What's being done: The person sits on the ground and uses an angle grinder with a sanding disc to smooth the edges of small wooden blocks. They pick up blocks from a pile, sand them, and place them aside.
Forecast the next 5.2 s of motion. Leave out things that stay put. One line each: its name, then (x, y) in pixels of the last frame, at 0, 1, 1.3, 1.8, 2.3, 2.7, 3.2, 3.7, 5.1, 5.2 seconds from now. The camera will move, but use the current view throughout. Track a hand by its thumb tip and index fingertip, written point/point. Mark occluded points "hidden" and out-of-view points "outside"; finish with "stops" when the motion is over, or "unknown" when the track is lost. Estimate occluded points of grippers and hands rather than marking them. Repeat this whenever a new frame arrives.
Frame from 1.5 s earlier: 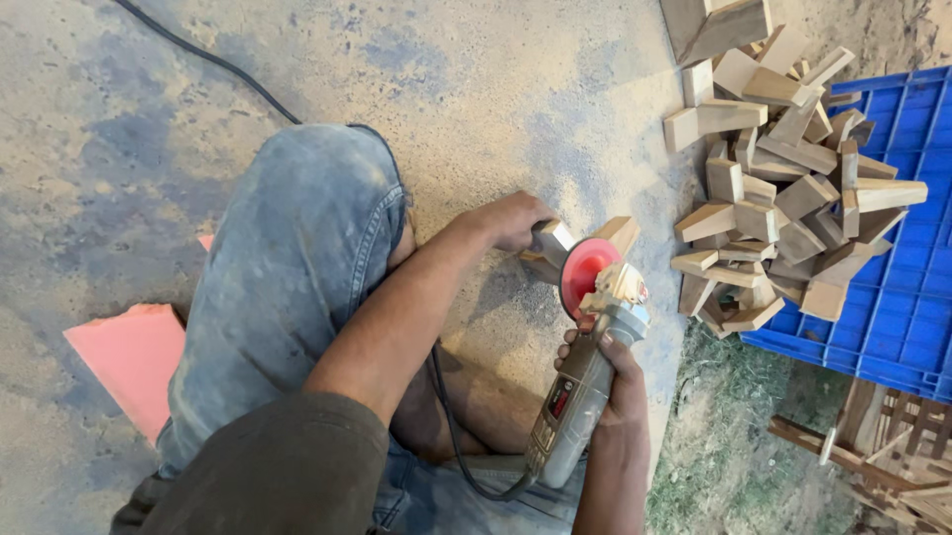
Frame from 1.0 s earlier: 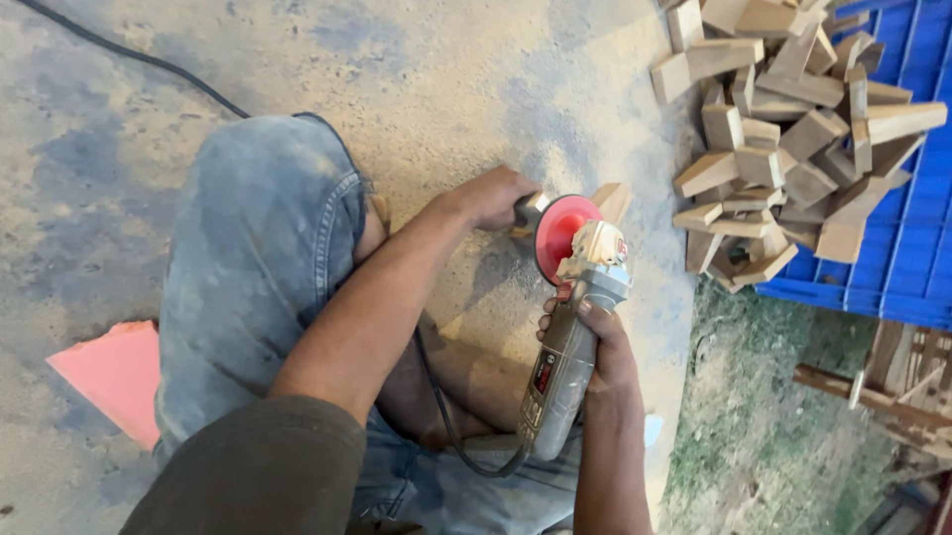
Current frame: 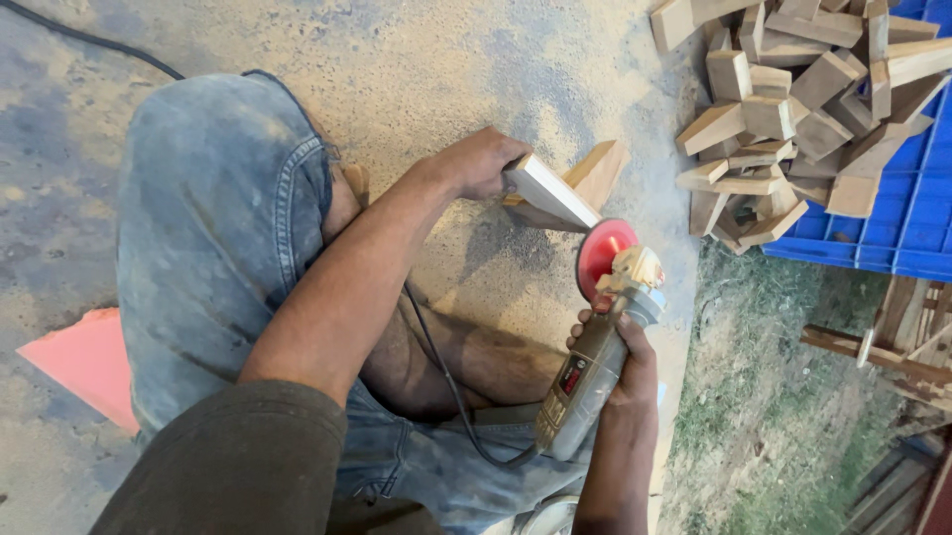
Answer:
grey angle grinder with red sanding disc: (604, 339) (577, 308) (582, 311) (578, 314) (577, 318) (580, 317) (565, 332) (565, 290) (575, 302) (569, 294)
three-pronged wooden block: (564, 190) (488, 136) (507, 144) (474, 196) (463, 220) (486, 187) (520, 166) (541, 162) stops
left hand: (514, 182)/(527, 174) (465, 161)/(453, 133) (483, 162)/(480, 131) (454, 169)/(459, 169) (438, 182)/(457, 176) (465, 180)/(478, 164) (481, 193)/(485, 166) (487, 187)/(503, 176) (497, 185)/(512, 178) (497, 183)/(511, 175)
right hand: (622, 320)/(602, 305) (602, 289)/(586, 275) (610, 299)/(597, 282) (602, 306)/(589, 286) (598, 309)/(586, 287) (597, 312)/(587, 288) (578, 322)/(563, 295) (576, 265)/(557, 249) (594, 274)/(569, 261) (582, 268)/(561, 255)

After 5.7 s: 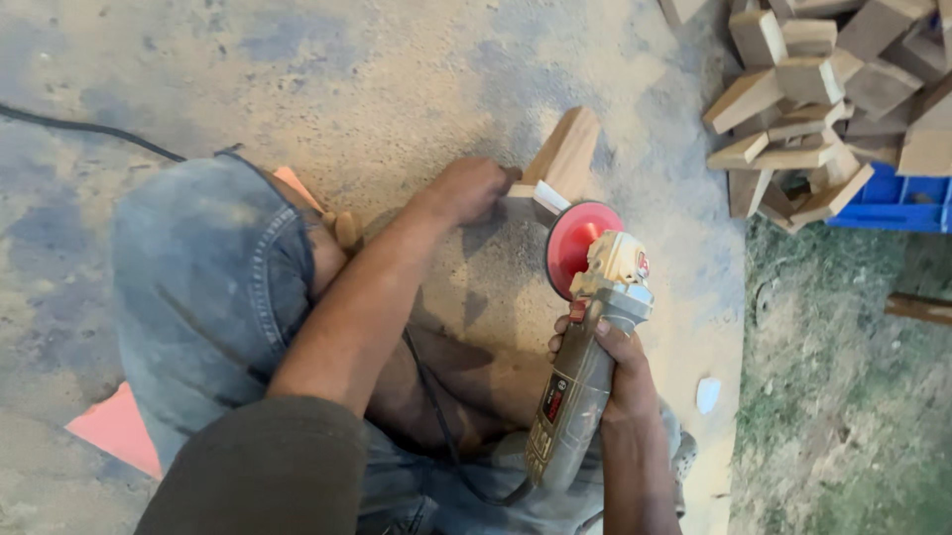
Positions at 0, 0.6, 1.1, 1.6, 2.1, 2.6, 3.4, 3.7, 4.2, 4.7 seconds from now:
grey angle grinder with red sanding disc: (586, 348) (611, 377) (618, 332) (599, 332) (600, 330) (588, 355) (590, 304) stops
three-pronged wooden block: (552, 175) (545, 187) (535, 170) (539, 151) (506, 139) (517, 176) (530, 177) stops
left hand: (494, 202)/(506, 193) (484, 209)/(507, 185) (484, 196)/(482, 136) (538, 159)/(565, 127) (489, 143)/(492, 100) (507, 185)/(511, 150) (518, 196)/(532, 176) (507, 184)/(532, 175) (505, 179)/(536, 172) (506, 176)/(538, 167)
right hand: (599, 326)/(578, 305) (629, 354)/(605, 337) (642, 315)/(629, 300) (625, 317)/(612, 296) (631, 327)/(611, 298) (620, 339)/(599, 308) (605, 270)/(582, 260) stops

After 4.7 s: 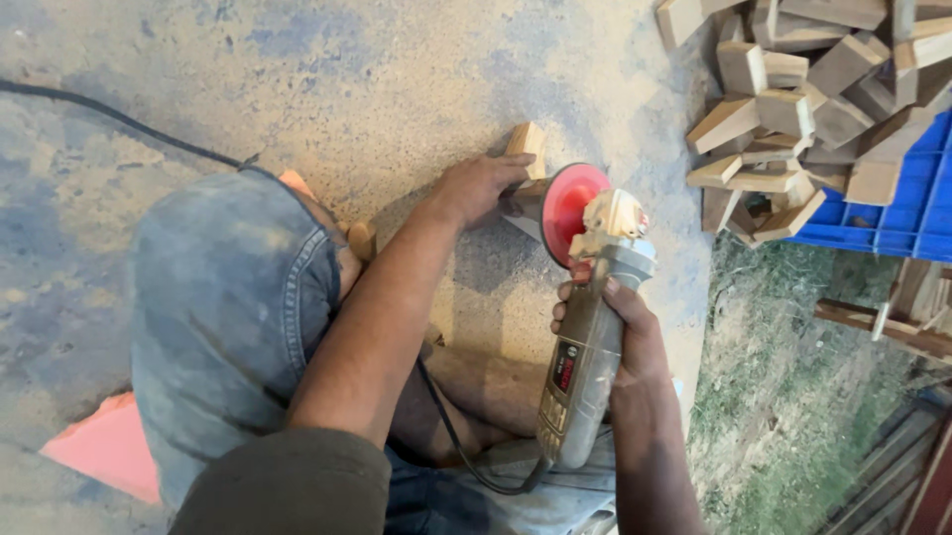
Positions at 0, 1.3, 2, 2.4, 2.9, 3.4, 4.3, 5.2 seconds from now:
grey angle grinder with red sanding disc: (592, 315) (563, 312) (570, 340) (587, 335) (609, 334) (611, 320) (603, 303) (606, 329)
three-pronged wooden block: (527, 186) (533, 190) (531, 195) (558, 182) (516, 179) (518, 178) (522, 178) (504, 222)
left hand: (503, 183)/(535, 176) (505, 179)/(528, 180) (503, 182)/(526, 177) (503, 182)/(503, 160) (433, 160)/(459, 152) (441, 170)/(453, 161) (452, 174)/(464, 164) (471, 267)/(467, 247)
right hand: (612, 285)/(582, 273) (564, 285)/(550, 276) (581, 316)/(568, 306) (610, 317)/(597, 303) (625, 324)/(608, 299) (630, 289)/(605, 277) (622, 277)/(597, 264) (632, 312)/(616, 296)

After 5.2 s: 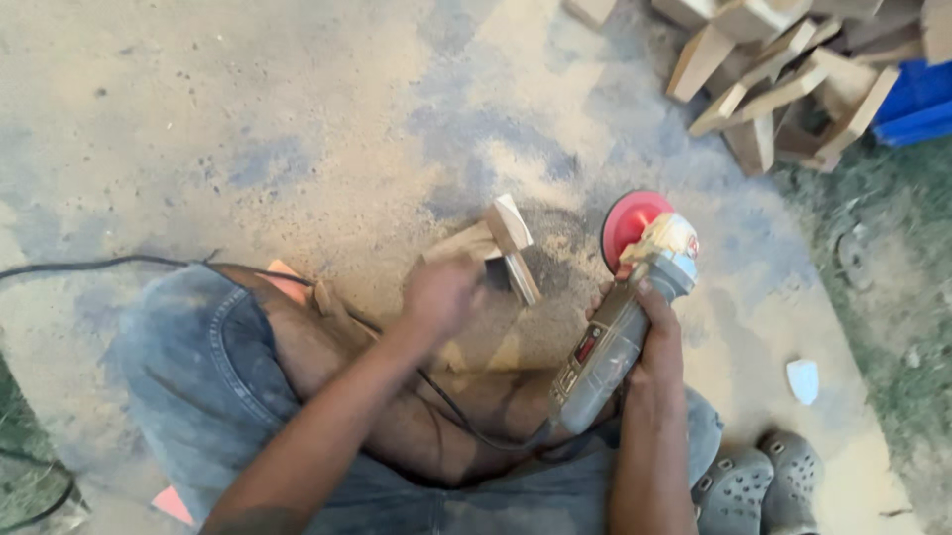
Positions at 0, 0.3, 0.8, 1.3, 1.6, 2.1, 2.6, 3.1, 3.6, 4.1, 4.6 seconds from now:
grey angle grinder with red sanding disc: (625, 315) (629, 310) (603, 307) (568, 263) (549, 253) (549, 268) (592, 284) (554, 255) (561, 276) (599, 293) (672, 291)
three-pronged wooden block: (495, 245) (501, 243) (490, 215) (485, 218) (483, 220) (484, 220) (490, 219) (485, 220) stops
left hand: (478, 296)/(470, 280) (501, 240)/(518, 181) (479, 204)/(480, 187) (481, 204)/(481, 180) (477, 210)/(477, 184) (479, 206)/(477, 182) (483, 207)/(479, 182) (483, 207)/(482, 181) (482, 205)/(473, 174) (482, 203)/(475, 181) (496, 244)/(477, 206)
right hand: (643, 286)/(626, 277) (634, 285)/(620, 275) (598, 292)/(590, 277) (554, 259)/(553, 248) (533, 245)/(531, 238) (539, 264)/(535, 257) (594, 265)/(584, 262) (539, 253)/(537, 247) (542, 274)/(539, 266) (595, 273)/(585, 269) (644, 269)/(630, 238)

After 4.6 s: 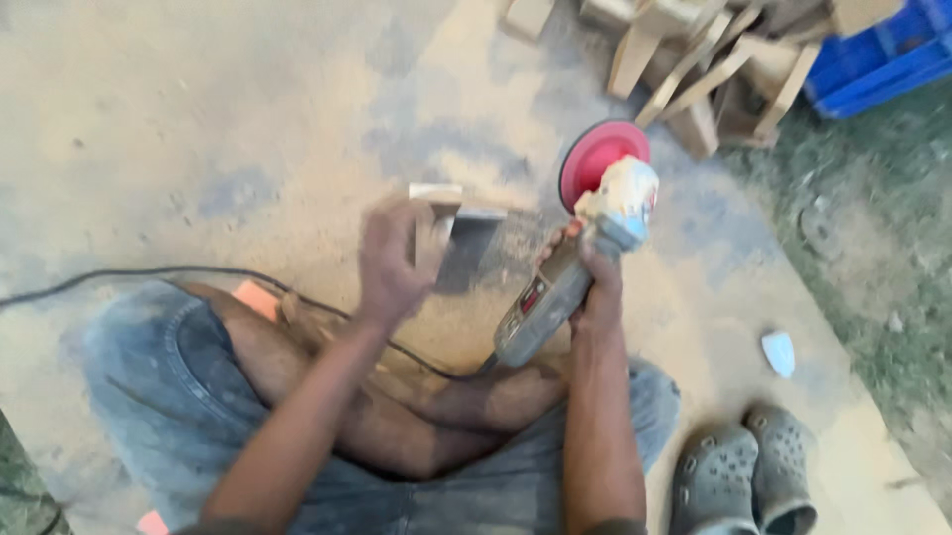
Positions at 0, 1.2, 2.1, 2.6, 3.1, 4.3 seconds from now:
grey angle grinder with red sanding disc: (577, 256) (540, 260) stops
three-pronged wooden block: (445, 220) (438, 210) (438, 210) (444, 214) (427, 227) outside
left hand: (449, 244)/(426, 211) (526, 304)/(497, 264) (515, 296)/(499, 266) (446, 200)/(443, 162) (409, 228)/(418, 198) outside
right hand: (587, 252)/(575, 227) (521, 235)/(514, 242) (508, 279)/(512, 256) (496, 250)/(512, 232) (452, 349)/(460, 317) (457, 289)/(479, 279)

